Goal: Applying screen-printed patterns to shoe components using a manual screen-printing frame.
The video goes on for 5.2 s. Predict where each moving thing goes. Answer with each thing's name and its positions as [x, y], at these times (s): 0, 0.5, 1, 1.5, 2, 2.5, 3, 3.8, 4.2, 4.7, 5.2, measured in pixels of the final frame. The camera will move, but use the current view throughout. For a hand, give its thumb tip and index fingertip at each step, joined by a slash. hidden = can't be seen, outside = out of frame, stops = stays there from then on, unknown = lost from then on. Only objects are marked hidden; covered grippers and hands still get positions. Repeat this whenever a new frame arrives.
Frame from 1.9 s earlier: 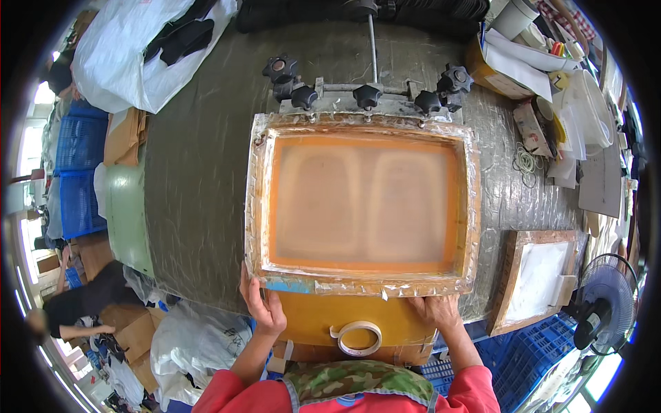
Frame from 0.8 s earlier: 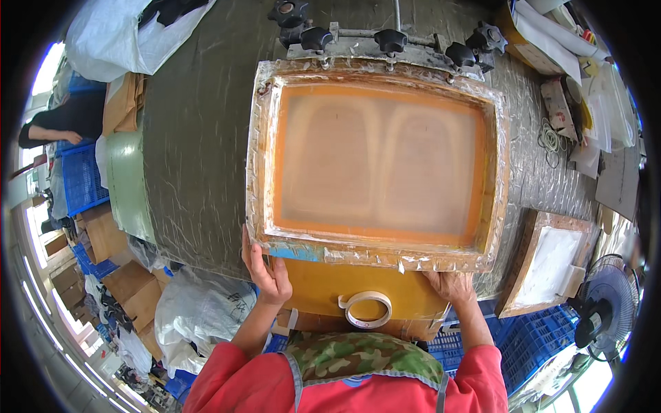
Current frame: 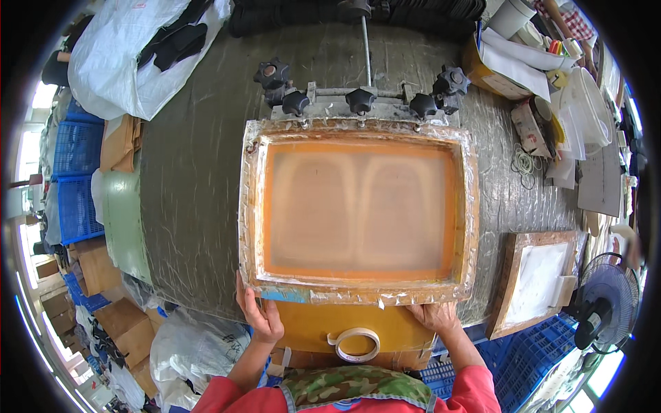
left hand: [266, 301]/[245, 286] [264, 301]/[248, 285] [263, 298]/[257, 278] [261, 296]/[254, 276] [258, 300]/[245, 282] [262, 300]/[253, 285] [262, 299]/[251, 284] [263, 297]/[257, 276] [262, 296]/[259, 276] [261, 299]/[253, 278] [263, 305]/[250, 282]
right hand: [402, 302]/[408, 286] [414, 306]/[429, 287] [416, 323]/[419, 307] [417, 322]/[419, 303] [397, 315]/[419, 286] [398, 307]/[410, 285] [399, 306]/[411, 284] [410, 330]/[418, 308] [411, 328]/[421, 304] [399, 331]/[422, 299] [395, 312]/[409, 282]

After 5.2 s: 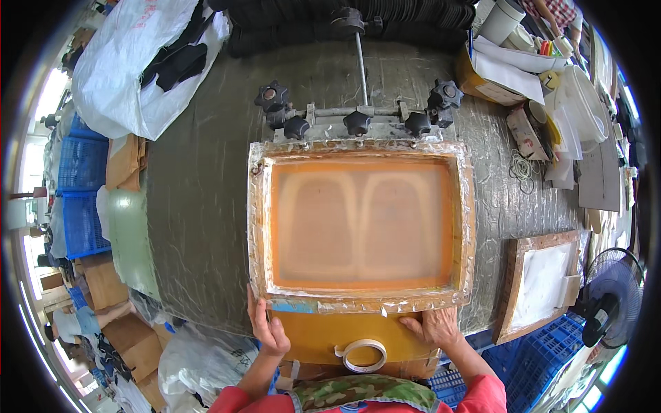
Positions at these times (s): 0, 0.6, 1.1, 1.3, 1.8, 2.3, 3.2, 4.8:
right hand: [400, 322]/[413, 293] [398, 321]/[406, 296] [412, 329]/[427, 301] [418, 337]/[428, 313] [422, 334]/[428, 311] unknown

